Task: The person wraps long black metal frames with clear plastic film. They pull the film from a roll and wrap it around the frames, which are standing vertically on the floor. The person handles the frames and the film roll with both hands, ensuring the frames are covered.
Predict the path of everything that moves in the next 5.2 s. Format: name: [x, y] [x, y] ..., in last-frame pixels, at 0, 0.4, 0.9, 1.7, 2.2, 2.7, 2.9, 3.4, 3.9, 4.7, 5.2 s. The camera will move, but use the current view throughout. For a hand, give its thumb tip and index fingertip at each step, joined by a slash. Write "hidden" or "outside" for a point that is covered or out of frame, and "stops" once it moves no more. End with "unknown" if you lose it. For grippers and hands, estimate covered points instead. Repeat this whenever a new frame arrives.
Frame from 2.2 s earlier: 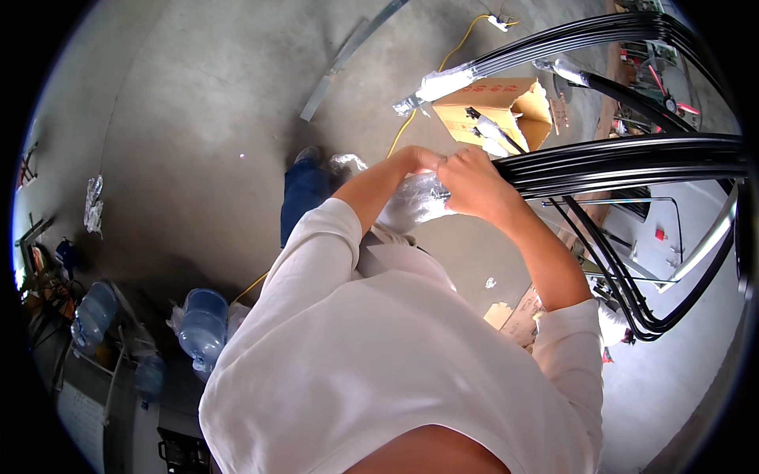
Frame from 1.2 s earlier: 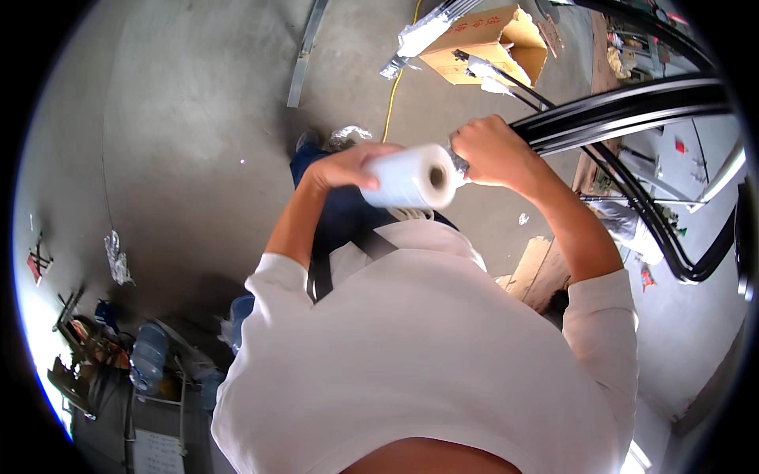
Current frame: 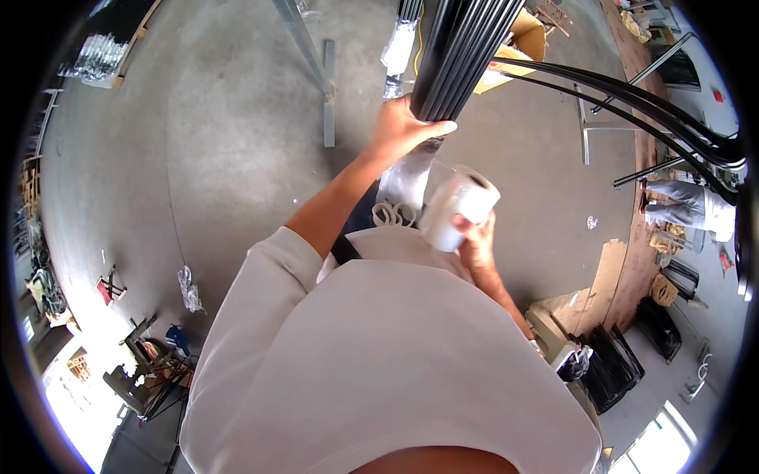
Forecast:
roll of clear plastic film: [459, 209] [356, 122] [350, 141] [393, 203] [463, 186] [345, 182] [340, 187] [363, 265] [381, 283] [339, 259] [317, 246]
thick bundle of black metal frames: [457, 65] [452, 53] [454, 49] [450, 89] [444, 125] [425, 123] [425, 123] [425, 123] [435, 132] [419, 122] [419, 122]
left hand: [450, 127]/[439, 111] [439, 137]/[429, 116] [371, 163]/[330, 138] [389, 174]/[373, 142] [448, 181]/[439, 161] [367, 208]/[330, 171] [362, 211]/[329, 174] [371, 295]/[352, 249] [407, 211]/[399, 165] [375, 228]/[349, 182] [341, 270]/[311, 231]
right hand: [455, 219]/[463, 188] [389, 133]/[374, 121] [378, 140]/[353, 132] [373, 229]/[402, 184] [451, 188]/[459, 167] [380, 177]/[361, 175] [390, 174]/[369, 175] [404, 281]/[408, 245] [362, 307]/[399, 264] [372, 193]/[361, 184] [388, 211]/[361, 204]

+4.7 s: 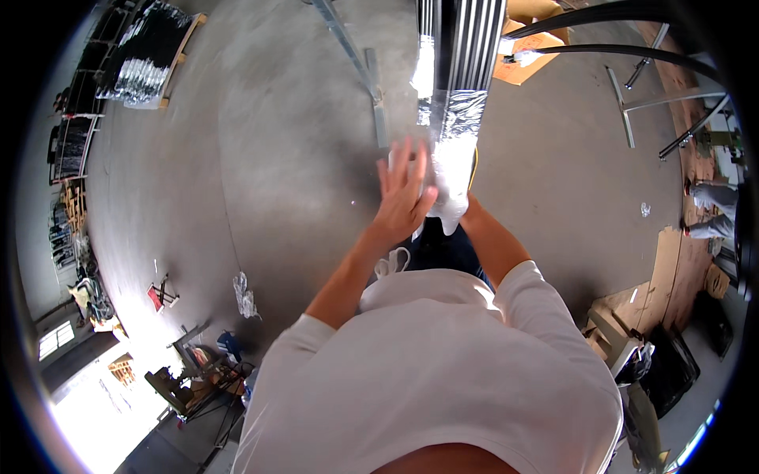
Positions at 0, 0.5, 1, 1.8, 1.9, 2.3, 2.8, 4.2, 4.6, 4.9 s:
roll of clear plastic film: [402, 222] [379, 215] [417, 248] [421, 179] [402, 232] [380, 214] [427, 245] [383, 237] [404, 270] [443, 279]
thick bundle of black metal frames: [465, 65] [465, 65] [465, 65] [483, 120] [456, 119] stops
left hand: [436, 189]/[406, 144] [404, 238]/[372, 201] [410, 281]/[408, 233] [467, 212]/[464, 190] [435, 210]/[428, 172] [402, 236]/[370, 206] [431, 273]/[413, 230] [395, 245]/[372, 223] [419, 290]/[391, 255] [426, 275]/[414, 232]
right hand: [429, 167]/[418, 160] [448, 174]/[420, 173] [408, 280]/[425, 225] [449, 186]/[440, 166] [426, 185]/[412, 171] [410, 182]/[390, 182] [420, 269]/[434, 227] [415, 207]/[394, 203] [449, 256]/[440, 234] [434, 302]/[445, 253]

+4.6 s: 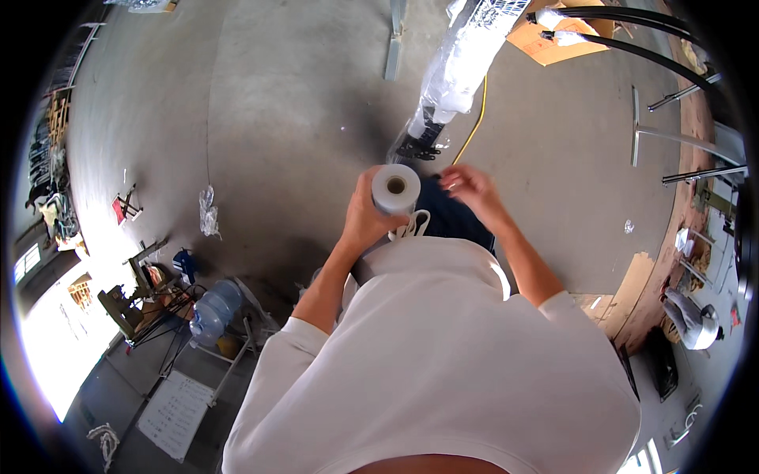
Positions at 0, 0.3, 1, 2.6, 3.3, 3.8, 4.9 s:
roll of clear plastic film: [395, 191] [439, 210] [394, 206] [488, 265] [455, 224] [463, 239] [455, 261]
thick bundle of black metal frames: [474, 36] [474, 36] [465, 115] [574, 72] [554, 65] [530, 106] [540, 83]
left hand: [406, 218]/[385, 170] [420, 200]/[418, 151] [471, 193]/[450, 154] [447, 221]/[453, 190] [486, 212]/[470, 163] [471, 226]/[454, 170] [425, 259]/[461, 235]
right hand: [447, 190]/[441, 166] [423, 233]/[448, 182] [410, 173]/[396, 167] [478, 284]/[500, 222] [444, 180]/[432, 177] [481, 215]/[454, 211] [485, 273]/[458, 224]

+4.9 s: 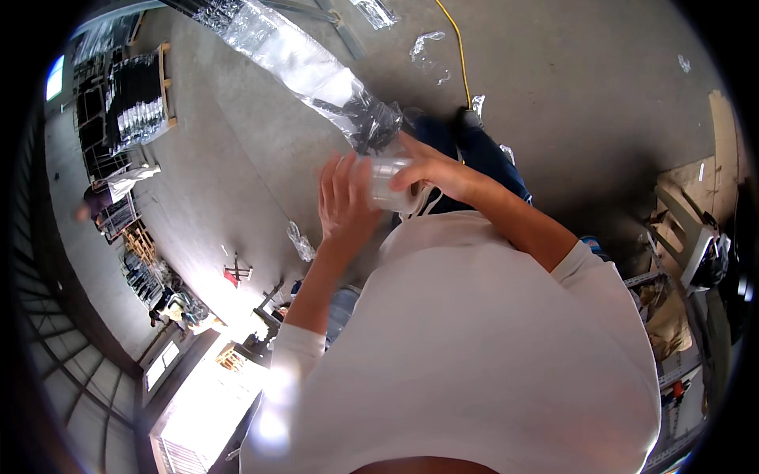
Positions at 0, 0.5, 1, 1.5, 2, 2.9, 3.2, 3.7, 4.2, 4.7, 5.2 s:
roll of clear plastic film: [389, 184] [366, 184] [384, 164] [386, 133] [375, 147] [357, 109] [360, 100] [401, 94] [450, 90] [450, 117] [488, 103]
thick bundle of black metal frames: [279, 53] [279, 53] [279, 53] [279, 53] outside hidden hidden [84, 67] [89, 72] hidden hidden
left hand: [379, 196]/[364, 158] [373, 200]/[335, 172] [383, 181]/[352, 148] [397, 162]/[355, 133] [395, 167]/[349, 152] [371, 117]/[346, 120] [373, 113]/[352, 115] [390, 116]/[359, 120] [396, 128]/[386, 104] [396, 121]/[393, 95] [382, 105]/[390, 87]
right hand: [396, 181]/[384, 147] [391, 143]/[400, 156] [412, 110]/[414, 124] [413, 107]/[411, 108] [363, 87]/[354, 99] [372, 105]/[369, 104] [376, 98]/[373, 99] [377, 82]/[376, 73] [445, 44]/[418, 84] [457, 60]/[409, 109] [517, 38]/[440, 65]

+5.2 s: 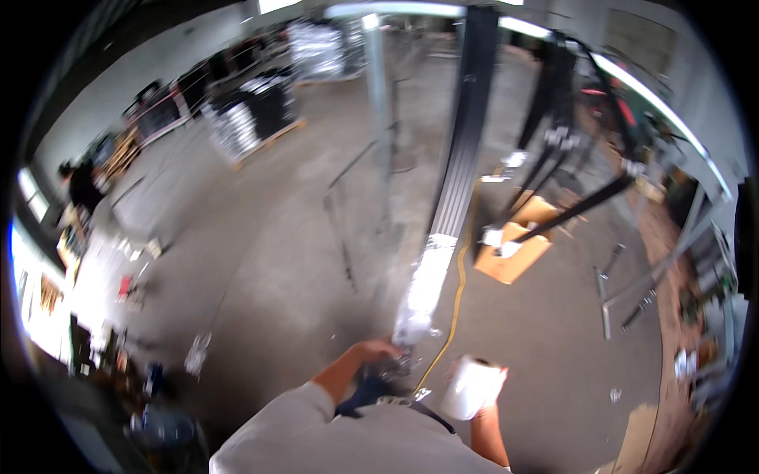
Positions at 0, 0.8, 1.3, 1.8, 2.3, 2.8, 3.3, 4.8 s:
roll of clear plastic film: [473, 389] [481, 360] [439, 297] [453, 239] [563, 197] [594, 212] [619, 230] [563, 175]
thick bundle of black metal frames: [460, 178] [462, 148] [463, 160] [463, 137] [468, 113] stops
bundle of curved black metal frames: [575, 148] [575, 148] [575, 148] [575, 148] [575, 148] [575, 148] [575, 148] [555, 102]
left hand: [400, 353]/[408, 346] [419, 324]/[420, 323] [427, 323]/[431, 315] [418, 324]/[424, 312] [407, 286]/[411, 279] [468, 108]/[459, 64] [500, 142]/[493, 107] [541, 119]/[530, 133]
right hand: [509, 365]/[464, 359] [515, 341]/[473, 327] [453, 291]/[444, 260] [432, 289]/[468, 206] [500, 269]/[560, 162] [530, 297]/[593, 180] [576, 301]/[639, 195] [585, 144]/[568, 131]

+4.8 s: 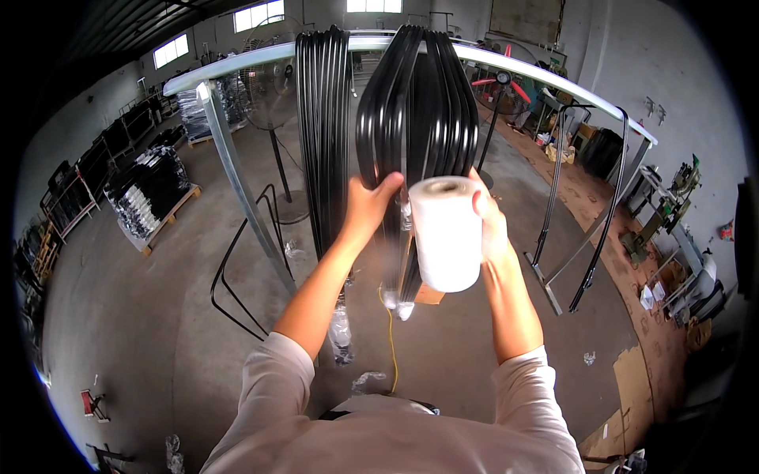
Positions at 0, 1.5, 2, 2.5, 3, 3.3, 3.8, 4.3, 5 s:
roll of clear plastic film: [447, 232] [444, 217] [437, 248] [409, 247] [451, 247] [440, 312] [513, 349] [548, 337] [423, 355]
bundle of curved black metal frames: [417, 142] [390, 197] [399, 166] [382, 166] [406, 177] [393, 211] [388, 254] [386, 265] [385, 256]
left hand: [403, 169]/[395, 187] [353, 111]/[362, 116] [390, 225]/[386, 223] [408, 265]/[375, 237] [414, 261]/[377, 239] [418, 215]/[378, 200] [397, 237]/[381, 229] [390, 279]/[378, 259] [389, 357]/[410, 349]
right hand: [468, 190]/[447, 165] [447, 174]/[417, 186] [435, 215]/[415, 227] [408, 206]/[391, 230] [426, 220]/[436, 191] [417, 300]/[405, 280] [541, 375]/[492, 349] [548, 422]/[503, 323] [442, 322]/[403, 321]

